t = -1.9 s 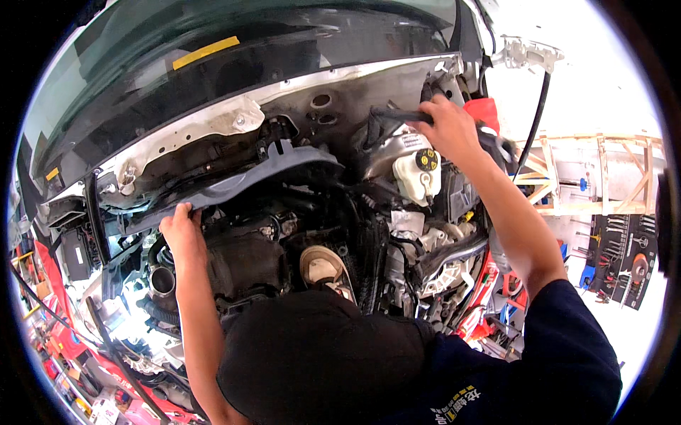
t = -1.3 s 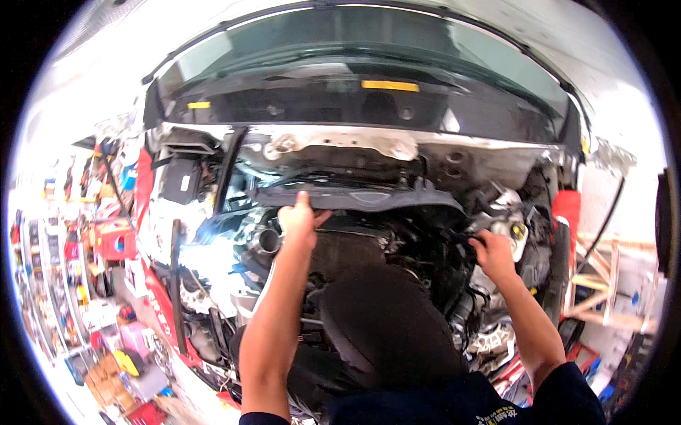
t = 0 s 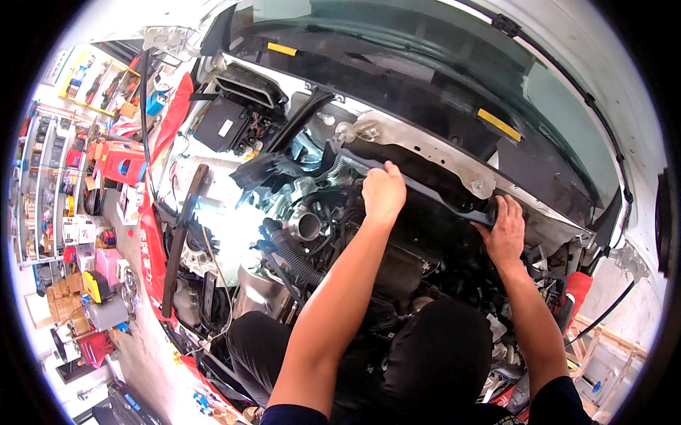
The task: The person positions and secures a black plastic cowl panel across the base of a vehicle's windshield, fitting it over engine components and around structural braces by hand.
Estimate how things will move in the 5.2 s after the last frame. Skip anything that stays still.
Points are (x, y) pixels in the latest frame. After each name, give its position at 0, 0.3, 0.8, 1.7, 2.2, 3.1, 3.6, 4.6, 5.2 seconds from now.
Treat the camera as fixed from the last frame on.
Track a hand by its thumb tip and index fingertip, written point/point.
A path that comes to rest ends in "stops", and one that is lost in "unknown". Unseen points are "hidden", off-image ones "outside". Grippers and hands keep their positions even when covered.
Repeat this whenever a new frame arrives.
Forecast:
black plastic cowl panel: (420, 189) (423, 191) (415, 201) (411, 213) (403, 204) (413, 213) (419, 220) (407, 218) (396, 216)
work lamp with metal shade and bar handle: (205, 207) (205, 207) (205, 207) (197, 201) (343, 276) (293, 239) (283, 249) (300, 249) (311, 244)
left hand: (390, 161)/(384, 181) (347, 168)/(325, 175) (272, 191)/(253, 184) (175, 251)/(166, 255) (276, 321)/(254, 307) (270, 315)/(266, 323) (272, 318)/(265, 326) (275, 314)/(268, 325) (284, 309)/(270, 315)
right hand: (479, 222)/(501, 196) (483, 226)/(503, 201) (485, 237)/(497, 207) (500, 244)/(501, 213) (487, 240)/(495, 212) (480, 235)/(492, 210) (482, 243)/(491, 212) (485, 237)/(494, 211) (498, 232)/(498, 208)

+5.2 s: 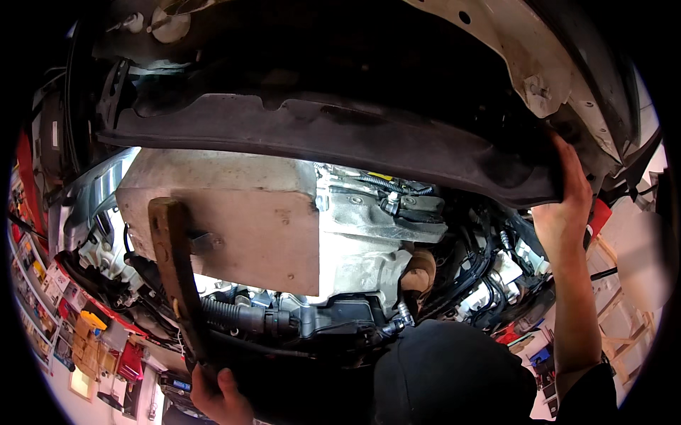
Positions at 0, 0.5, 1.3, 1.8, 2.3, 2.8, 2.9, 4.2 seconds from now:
black plastic cowl panel: (340, 138) (349, 167) (343, 153) (343, 139) (346, 128) (340, 125) (356, 118) (353, 119)
work lamp with metal shade and bar handle: (218, 228) (218, 250) (230, 254) (167, 310) (154, 285) (135, 299) stops
left hand: (224, 363)/(215, 362) (223, 359)/(216, 359) (228, 377)/(213, 377) (202, 404)/(192, 398) (197, 386)/(195, 383) (228, 413)/(154, 375) (189, 245)/(195, 215) (220, 123)/(224, 117)
right hand: (539, 171)/(548, 132) (526, 180)/(544, 136) (530, 177)/(542, 134) (529, 172)/(542, 134) (527, 182)/(542, 139) (525, 172)/(544, 138) (524, 174)/(543, 138) (507, 169)/(528, 126)

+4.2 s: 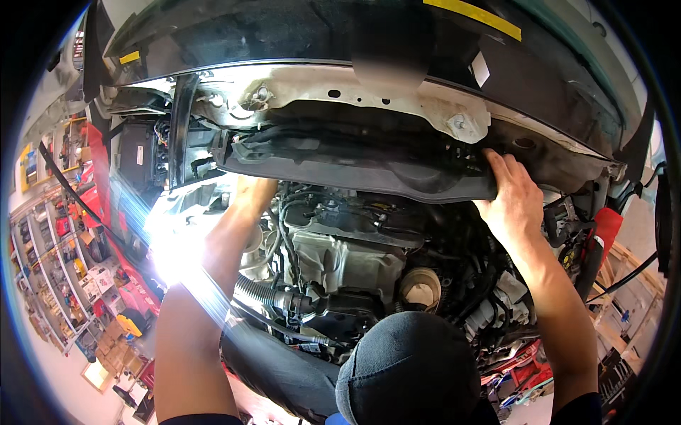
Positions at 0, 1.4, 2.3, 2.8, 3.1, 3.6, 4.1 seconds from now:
black plastic cowl panel: (356, 167) (355, 164) (363, 159) (356, 144) (365, 189) (363, 177) (375, 165)
left hand: (274, 169)/(277, 164) (282, 173)/(287, 161) (331, 182)/(330, 167) (273, 125)/(293, 121) (279, 174)/(288, 168) (279, 161)/(289, 156) (287, 154)/(296, 153)
right hand: (478, 191)/(487, 152) (481, 192)/(491, 154) (479, 191)/(489, 151) (472, 178)/(491, 145) (482, 211)/(483, 180) (488, 203)/(489, 174) (499, 199)/(500, 174)

